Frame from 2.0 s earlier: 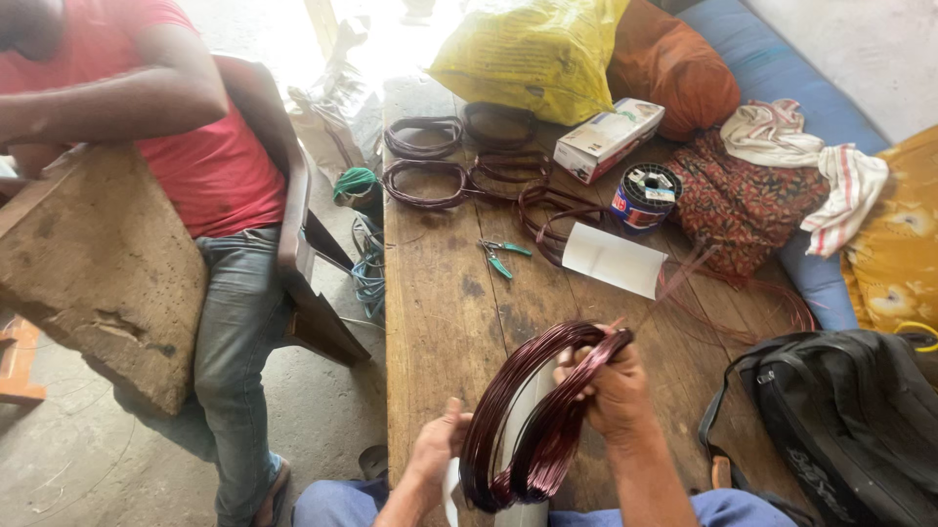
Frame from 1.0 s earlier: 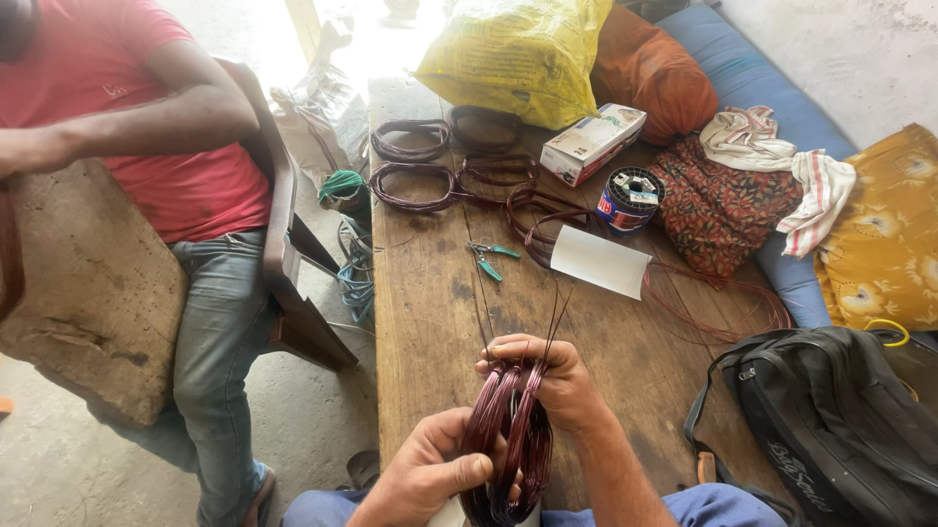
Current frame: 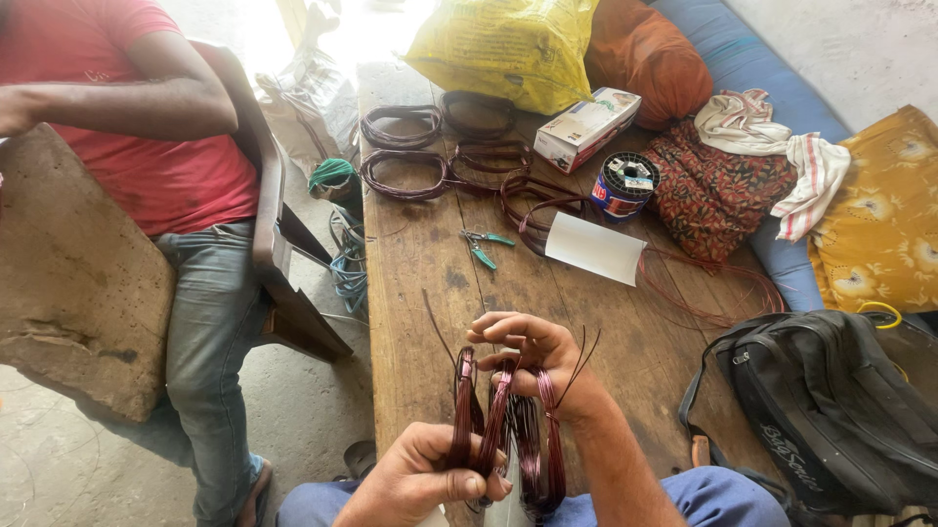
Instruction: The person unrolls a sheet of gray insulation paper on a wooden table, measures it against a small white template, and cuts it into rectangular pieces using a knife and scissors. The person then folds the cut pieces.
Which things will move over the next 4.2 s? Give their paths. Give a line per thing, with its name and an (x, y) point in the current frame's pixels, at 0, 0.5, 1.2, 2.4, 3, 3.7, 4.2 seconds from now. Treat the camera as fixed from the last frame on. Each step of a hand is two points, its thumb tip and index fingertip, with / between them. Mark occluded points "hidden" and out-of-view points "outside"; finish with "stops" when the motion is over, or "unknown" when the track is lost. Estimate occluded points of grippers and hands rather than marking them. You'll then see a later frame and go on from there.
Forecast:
bundle of copper wire coils: (507, 432) (518, 434) (506, 433) (624, 348) (630, 330) stops
gray insulation paper roll: (520, 452) (520, 452) (520, 452) (520, 452) (596, 316) (557, 331) (534, 355)
small white template: hidden hidden (438, 501) hidden (516, 523) (484, 509) (459, 499)
left hand: (481, 481)/(497, 463) (457, 492)/(484, 475) (465, 453)/(476, 430) (460, 493)/(452, 472) (541, 482)/(506, 427) (512, 442)/(505, 427) (483, 456)/(479, 401)
right hand: (503, 383)/(491, 335) (516, 392)/(490, 348) (505, 367)/(493, 343) (641, 312)/(636, 289) (595, 343)/(626, 331) (505, 388)/(514, 373) (494, 423)/(495, 410)

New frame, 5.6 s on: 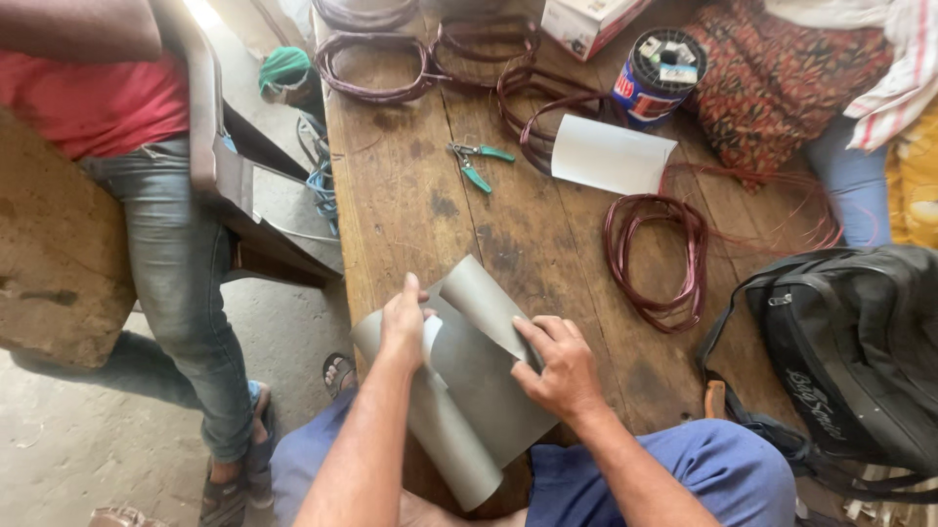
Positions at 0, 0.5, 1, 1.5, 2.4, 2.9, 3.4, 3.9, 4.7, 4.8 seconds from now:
gray insulation paper roll: (462, 384) (456, 414) (468, 421) (467, 425) (451, 432) (461, 440) (452, 434) (433, 339) (444, 367) (448, 362)
small white template: (431, 340) (446, 348) (509, 330) (479, 363) (453, 334) (444, 326) (442, 337) (472, 301) (494, 311) (497, 300)
left hand: (413, 278)/(430, 300) (406, 292)/(429, 314) (450, 307)/(449, 311) (458, 331)/(464, 319) (439, 336)/(444, 310) (443, 336)/(455, 321) (430, 323)/(443, 319) (458, 286)/(462, 286) (485, 297)/(477, 293) (488, 288)/(484, 288)
right hand: (522, 368)/(519, 327) (455, 398)/(461, 350) (517, 334)/(519, 334) (476, 344)/(453, 325) (455, 341)/(462, 312) (449, 325)/(458, 312) (474, 435)/(488, 359) (480, 424)/(495, 347) (483, 357)/(513, 309) (489, 346)/(513, 301)

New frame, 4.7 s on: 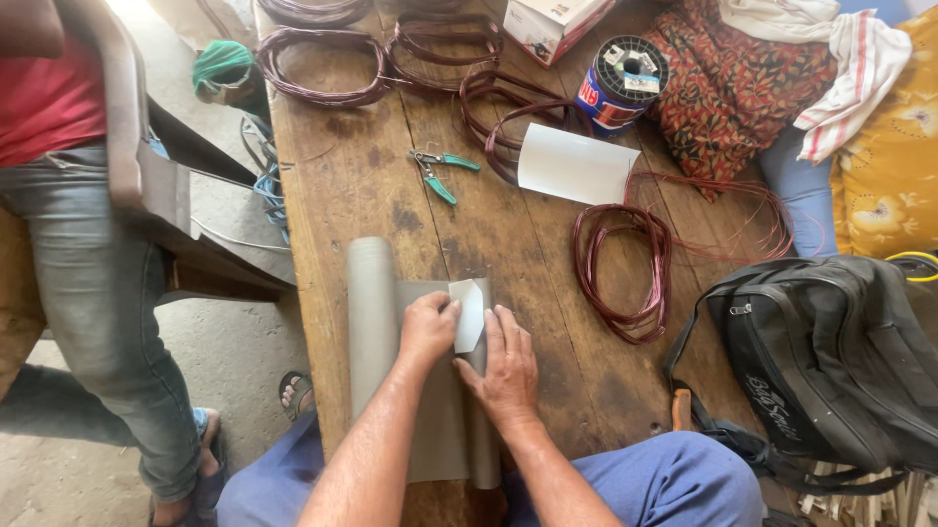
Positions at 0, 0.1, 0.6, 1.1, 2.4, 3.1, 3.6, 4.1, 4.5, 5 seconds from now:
small white template: (467, 315) (471, 303) (471, 287) (474, 287) (473, 291) (442, 271) (407, 241) stops
left hand: (458, 299)/(449, 295) (460, 290)/(456, 289) (465, 281)/(461, 289) (469, 282)/(465, 291) (470, 284)/(463, 296) (429, 257)/(426, 266) (467, 319)/(463, 281) (461, 323)/(467, 286) (456, 322)/(464, 285) (485, 335)/(463, 280)
right hand: (458, 364)/(487, 313) (464, 352)/(487, 304) (478, 310)/(485, 281) (489, 302)/(490, 278) (487, 308)/(486, 274) (486, 297)/(484, 275) (488, 297)/(484, 273) (486, 298)/(483, 274) (482, 303)/(483, 282) (494, 431)/(504, 400)

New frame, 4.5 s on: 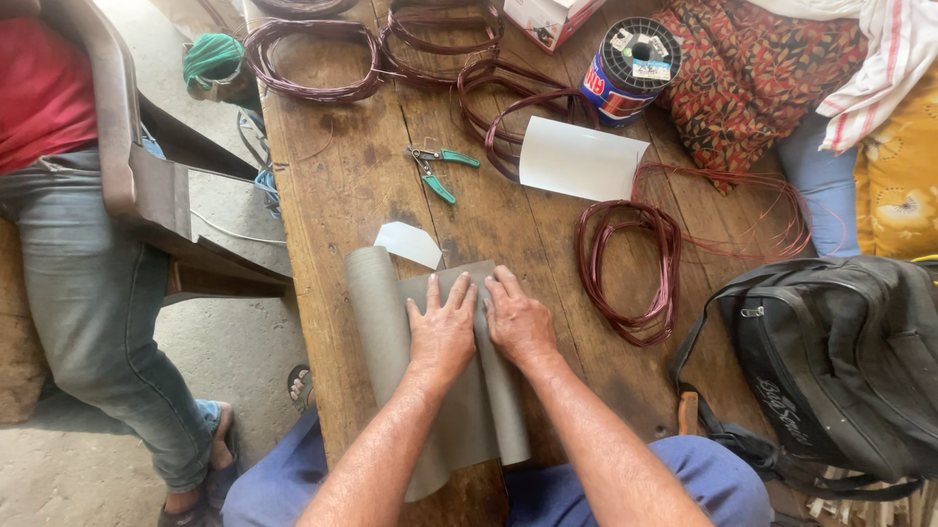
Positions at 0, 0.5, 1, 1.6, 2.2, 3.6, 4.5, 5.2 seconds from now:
small white template: (407, 243) (407, 243) (407, 243) (405, 228) (415, 236) (498, 361) (497, 432) (520, 396)
left hand: (461, 323)/(470, 285) (491, 338)/(468, 280) (490, 359)/(495, 308) (496, 438)/(500, 344) (497, 433)/(499, 338) (482, 405)/(492, 331) (476, 392)/(491, 331) (472, 395)/(491, 327)
right hand: (488, 304)/(489, 281) (502, 438)/(512, 405) (511, 502)/(523, 494) (422, 243)/(433, 212) (428, 251)/(432, 225) (501, 374)/(525, 359) (499, 442)/(516, 426) (527, 406)/(545, 392)

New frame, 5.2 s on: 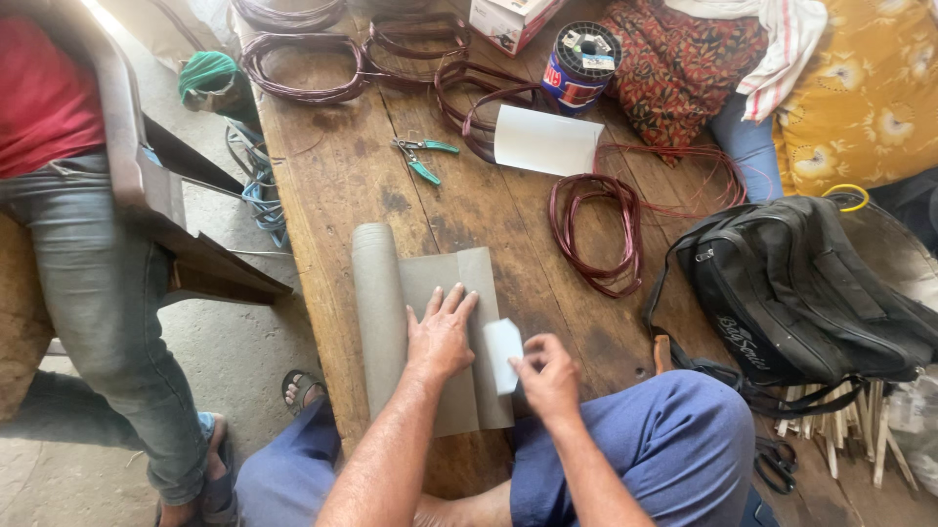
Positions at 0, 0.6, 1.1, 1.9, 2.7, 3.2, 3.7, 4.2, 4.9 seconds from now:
gray insulation paper roll: (431, 337) (434, 336) (433, 338) (408, 319) (408, 333) (357, 320) (387, 310) stops
small white template: (504, 354) (484, 316) (484, 321) (555, 315) stops
knife with orange handle: (663, 354) (663, 354) (663, 354) (663, 354) (663, 354) (834, 361) (528, 328) (491, 321) (545, 363)
left hand: (462, 356)/(473, 293) (466, 351)/(466, 288) (465, 346)/(466, 290) (462, 378)/(478, 326) (463, 368)/(459, 327) (428, 318)/(392, 301) (448, 353)/(433, 306) (443, 351)/(436, 312) (421, 345)/(442, 307)
right hand: (512, 359)/(526, 346) (487, 325)/(491, 307) (489, 332)/(501, 309) (797, 369)/(806, 367) (733, 390)/(722, 374) (764, 378)/(773, 363) (539, 358)/(532, 324) (488, 332)/(488, 315) (452, 401)/(445, 392)

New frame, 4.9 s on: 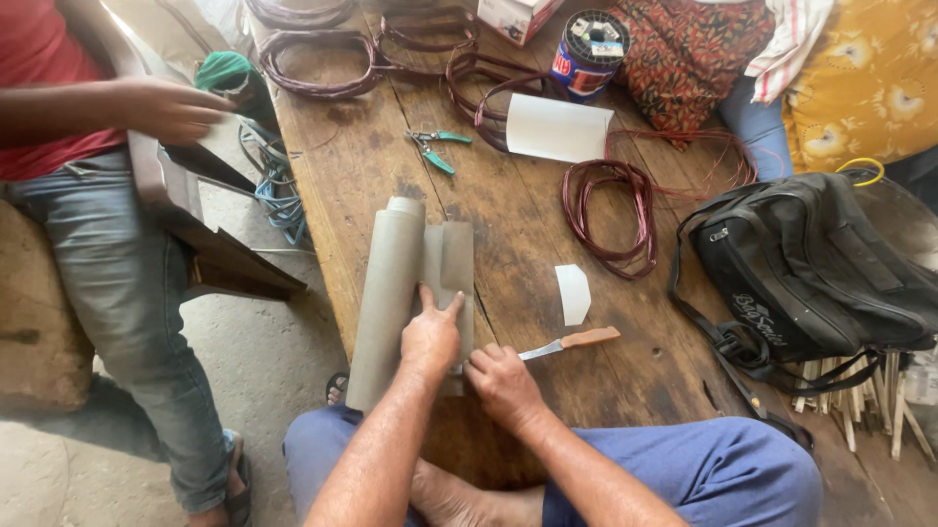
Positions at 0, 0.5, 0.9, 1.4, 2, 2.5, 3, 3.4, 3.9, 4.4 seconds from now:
gray insulation paper roll: (410, 305) (410, 311) (408, 306) (408, 301) (395, 311) (396, 323) (396, 321) (394, 317) stops
knife with orange handle: (564, 344) (573, 382) (577, 380) (567, 368) (562, 358) (556, 339) (525, 260) (518, 244) (539, 302) (527, 386)
left hand: (443, 331)/(461, 293) (460, 352)/(452, 296) (471, 331)/(440, 285) (475, 307)/(438, 279) (448, 318)/(436, 273) (454, 378)/(429, 288) (457, 375)/(421, 289) (452, 377)/(420, 288) (458, 370)/(417, 283) (459, 345)/(416, 277)
right hand: (477, 381)/(470, 372) (497, 424)/(481, 411) (491, 367)/(482, 356) (484, 368)/(474, 356) (479, 361)/(473, 357) (476, 347)/(470, 339) (446, 256)/(443, 252) (443, 217)/(446, 214) (558, 319)/(562, 302) (557, 408)/(556, 394)

